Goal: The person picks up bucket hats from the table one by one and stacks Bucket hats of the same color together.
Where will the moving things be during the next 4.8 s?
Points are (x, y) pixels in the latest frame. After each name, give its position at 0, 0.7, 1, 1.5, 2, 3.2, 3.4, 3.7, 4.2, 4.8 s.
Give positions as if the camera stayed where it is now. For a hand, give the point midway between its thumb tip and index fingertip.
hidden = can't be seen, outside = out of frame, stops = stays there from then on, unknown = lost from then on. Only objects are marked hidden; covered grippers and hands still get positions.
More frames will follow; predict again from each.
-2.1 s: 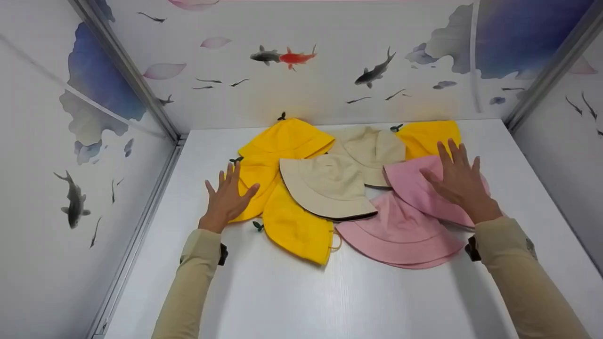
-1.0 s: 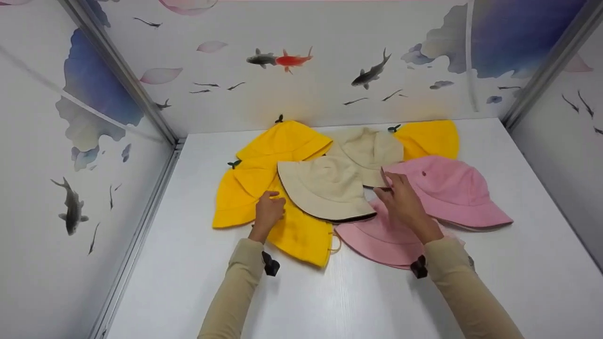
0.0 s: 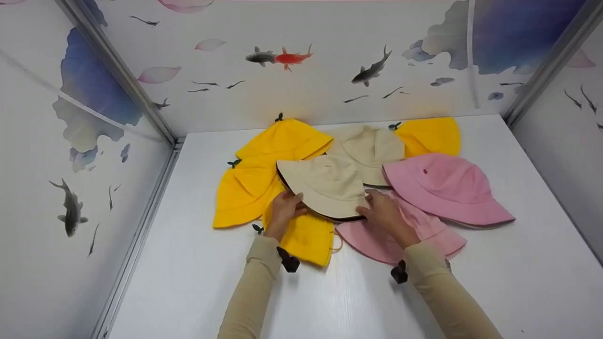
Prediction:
beige bucket hat with dark lining: (325, 187) (321, 194) (319, 193) (311, 193) (301, 202) (297, 205) stops
beige bucket hat with dark lining: (367, 152) (367, 152) (367, 152) (367, 152) (367, 152) (367, 151) (367, 148) (367, 145) (371, 139) (363, 124)
left hand: (303, 193) (307, 193) (300, 187) (289, 195) (276, 205) (270, 207) stops
right hand: (366, 201) (363, 195) (362, 191) (360, 190) (360, 188) (384, 172) (381, 167) (382, 159) (377, 147) (368, 132)

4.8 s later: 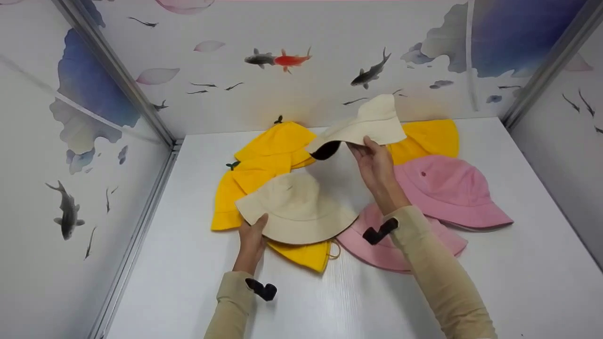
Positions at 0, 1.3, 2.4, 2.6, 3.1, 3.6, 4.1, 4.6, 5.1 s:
beige bucket hat with dark lining: (297, 208) (292, 228) (298, 235) (297, 235) (297, 236) (298, 245) (298, 245) (299, 237) hidden
beige bucket hat with dark lining: (363, 127) (291, 187) (298, 200) (298, 199) (298, 201) (307, 204) (312, 203) (313, 194) (322, 172)
left hand: (268, 212) (250, 202) (269, 213) (270, 213) (269, 215) (273, 213) (277, 211) (271, 210) (262, 213)
right hand: (367, 134) (318, 200) (358, 204) (350, 203) (347, 205) (341, 208) (346, 206) (348, 197) (355, 177)

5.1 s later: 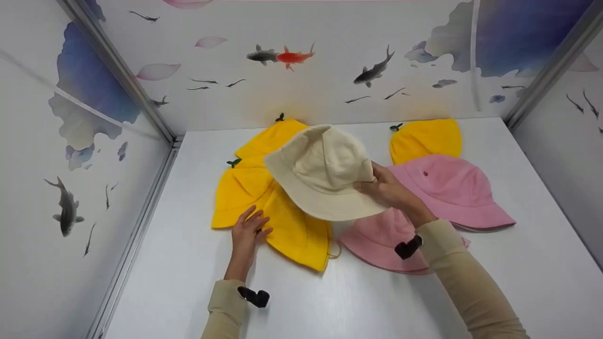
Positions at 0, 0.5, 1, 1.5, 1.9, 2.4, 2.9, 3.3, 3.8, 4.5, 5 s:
beige bucket hat with dark lining: (325, 171) (352, 137) (362, 135) (354, 152) (350, 156) (350, 156) (350, 157) (350, 149) stops
yellow bucket hat with green sprout: (296, 229) (296, 229) (296, 229) (298, 221) (292, 223) (288, 220) (291, 221) (295, 223) (310, 230) (319, 211) (325, 200)
left hand: (263, 212) (254, 230) (263, 230) (274, 229) (265, 223) (263, 222) (268, 218) (270, 214) (287, 212) (293, 223) (289, 218)
right hand: (357, 176) (376, 144) (378, 142) (369, 168) (358, 180) (357, 186) (362, 197) (354, 186) (336, 180) (353, 179) (361, 182)

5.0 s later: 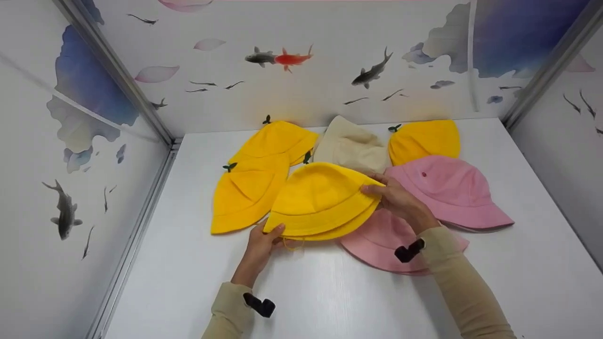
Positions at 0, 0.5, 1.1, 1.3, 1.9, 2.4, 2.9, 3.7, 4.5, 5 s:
yellow bucket hat with green sprout: (324, 202) (325, 209) (331, 213) (334, 214) (336, 215) (337, 216) (339, 216) (338, 217) (347, 223) (366, 242)
yellow bucket hat with green sprout: (248, 192) (248, 192) (248, 192) (248, 192) (248, 192) (249, 193) (250, 193) (242, 189) (293, 185) (335, 208)
left hand: (288, 220) (285, 213) (270, 217) (257, 219) (232, 213) (232, 221) (231, 216) (224, 201) (267, 190) (306, 205)
right hand: (360, 184) (360, 196) (364, 202) (368, 203) (368, 204) (370, 207) (371, 208) (370, 209) (379, 198) (386, 192)

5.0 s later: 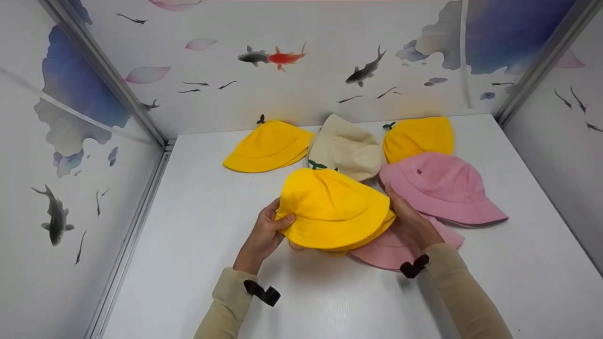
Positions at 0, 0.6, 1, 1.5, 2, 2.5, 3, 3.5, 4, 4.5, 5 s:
yellow bucket hat with green sprout: (363, 240) (363, 245) (344, 248) (340, 249) stops
yellow bucket hat with green sprout: (269, 147) (269, 147) (269, 147) (269, 147) (269, 147) (269, 147) (269, 147) (269, 147) (268, 141) (258, 155) (246, 172)
left hand: (302, 205) (294, 210) (285, 203) (282, 204) (281, 200) (259, 175) (246, 171) (254, 170) (255, 162) (248, 171) (227, 191)
right hand: (381, 190) (380, 196) (374, 202) (369, 209) stops

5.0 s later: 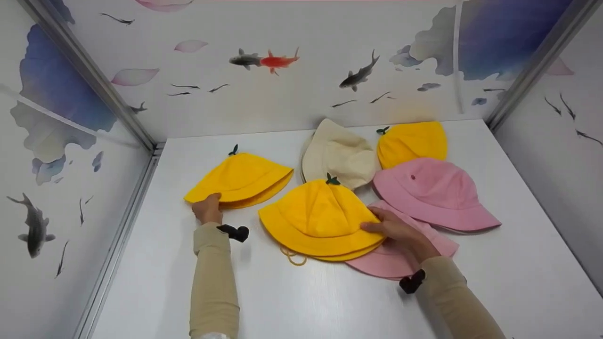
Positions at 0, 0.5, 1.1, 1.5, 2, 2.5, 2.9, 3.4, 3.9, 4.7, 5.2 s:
yellow bucket hat with green sprout: (323, 218) (323, 218) (323, 218) (323, 218) (326, 222) (330, 234) (333, 244) (335, 251) stops
yellow bucket hat with green sprout: (238, 181) (235, 184) (226, 180) (228, 170) (259, 175) (284, 188) (307, 201) (321, 210) (321, 214) stops
left hand: (218, 197) (216, 197) (203, 190) (208, 185) (232, 188) (255, 195) (277, 206) (292, 217) (281, 217) (283, 219) (294, 216)
right hand: (365, 218) (365, 217) (365, 217) (365, 215) (369, 211) (372, 208) (372, 204) (374, 206) (367, 213) stops

